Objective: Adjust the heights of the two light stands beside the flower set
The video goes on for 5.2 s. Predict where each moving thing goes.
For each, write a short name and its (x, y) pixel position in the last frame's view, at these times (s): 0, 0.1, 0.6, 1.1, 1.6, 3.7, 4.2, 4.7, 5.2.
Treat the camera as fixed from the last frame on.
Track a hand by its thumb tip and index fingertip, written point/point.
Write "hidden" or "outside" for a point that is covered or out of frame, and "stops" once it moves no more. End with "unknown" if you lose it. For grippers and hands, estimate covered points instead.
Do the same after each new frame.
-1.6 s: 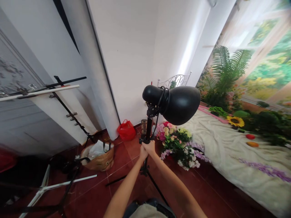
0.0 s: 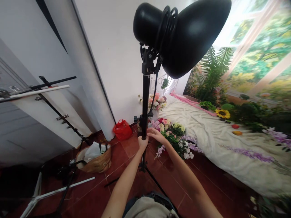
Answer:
light stand with black dome reflector lamp: (146, 97) (146, 97) (144, 98) (144, 98) (144, 97) (144, 99) (140, 109) hidden hidden
left hand: (148, 136)/(147, 139) (148, 136)/(147, 139) (148, 137)/(147, 140) (148, 137)/(147, 140) (149, 137)/(147, 140) (149, 136)/(146, 139) (155, 154)/(147, 146) outside unknown
right hand: (148, 135)/(146, 131) (150, 138)/(148, 138) (147, 138)/(148, 142) (152, 142)/(149, 140) (148, 139)/(151, 141) unknown

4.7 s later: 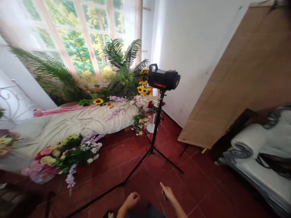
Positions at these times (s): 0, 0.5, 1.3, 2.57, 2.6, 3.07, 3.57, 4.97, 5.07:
light stand with black red-striped LED light: (160, 107) (160, 107) (160, 102) (160, 102) (160, 102) (161, 101) (160, 102) (164, 89) (164, 88)
left hand: (140, 198)/(140, 199) (155, 156)/(154, 157) (162, 112)/(162, 111) (162, 113)/(161, 113) (162, 113)/(161, 113) (162, 113)/(161, 114) (160, 115)/(160, 114) (162, 110)/(161, 113) (162, 110)/(161, 113)
right hand: (161, 183)/(164, 194) (173, 162)/(173, 168) (164, 115)/(165, 117) (163, 116)/(164, 116) (163, 116)/(164, 116) (161, 117)/(164, 112) (157, 107)/(158, 107) (162, 101)/(163, 97) (164, 107)/(164, 104)

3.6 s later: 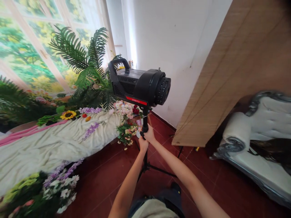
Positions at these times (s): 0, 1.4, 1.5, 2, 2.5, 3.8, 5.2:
light stand with black red-striped LED light: (145, 118) (146, 98) (146, 98) (146, 98) (146, 98) (147, 99) (147, 103)
left hand: (148, 136)/(148, 135) (150, 130)/(148, 135) stops
right hand: (141, 130)/(143, 128) (147, 126)/(147, 118) (152, 133)/(150, 128) (153, 140)/(155, 135) (154, 139)/(154, 139) (152, 141)/(154, 141) outside

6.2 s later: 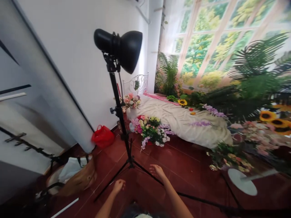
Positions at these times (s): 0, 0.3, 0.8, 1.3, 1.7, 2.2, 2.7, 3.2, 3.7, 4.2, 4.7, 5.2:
light stand with black dome reflector lamp: (115, 92) (115, 92) (116, 92) (115, 95) (113, 95) (112, 95) (113, 94) (115, 94) (118, 110) (120, 115) stops
left hand: (128, 179)/(125, 182) (123, 143)/(122, 144) (125, 114)/(125, 118) (125, 114)/(124, 117) (126, 114)/(124, 117) (126, 114)/(124, 117) (126, 114)/(124, 117) (126, 115)/(124, 118) (127, 124)/(127, 126) (127, 128)/(127, 129) (126, 130)/(126, 133) (126, 130)/(126, 133)
right hand: (154, 165)/(151, 166) (137, 141)/(136, 140) unknown

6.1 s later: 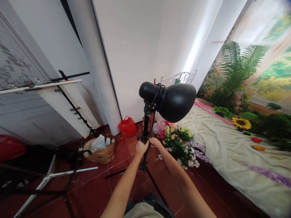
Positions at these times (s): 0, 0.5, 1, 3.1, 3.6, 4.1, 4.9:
light stand with black dome reflector lamp: (146, 121) (146, 121) (146, 122) (145, 126) (156, 167) hidden hidden
right hand: (148, 139)/(150, 145) (152, 145)/(149, 141) (151, 144)/(149, 143) unknown

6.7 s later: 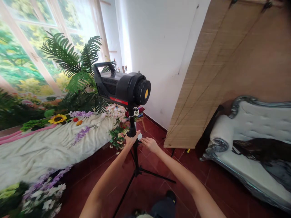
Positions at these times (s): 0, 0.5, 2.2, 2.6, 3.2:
light stand with black red-striped LED light: (132, 119) (133, 124) (133, 124) (134, 128) (134, 128)
left hand: (140, 131)/(139, 132) (139, 133)/(139, 135) (137, 140)/(136, 139) unknown
right hand: (143, 144)/(140, 140) (141, 144)/(140, 141) (140, 141)/(143, 145) (142, 152)/(144, 155) outside

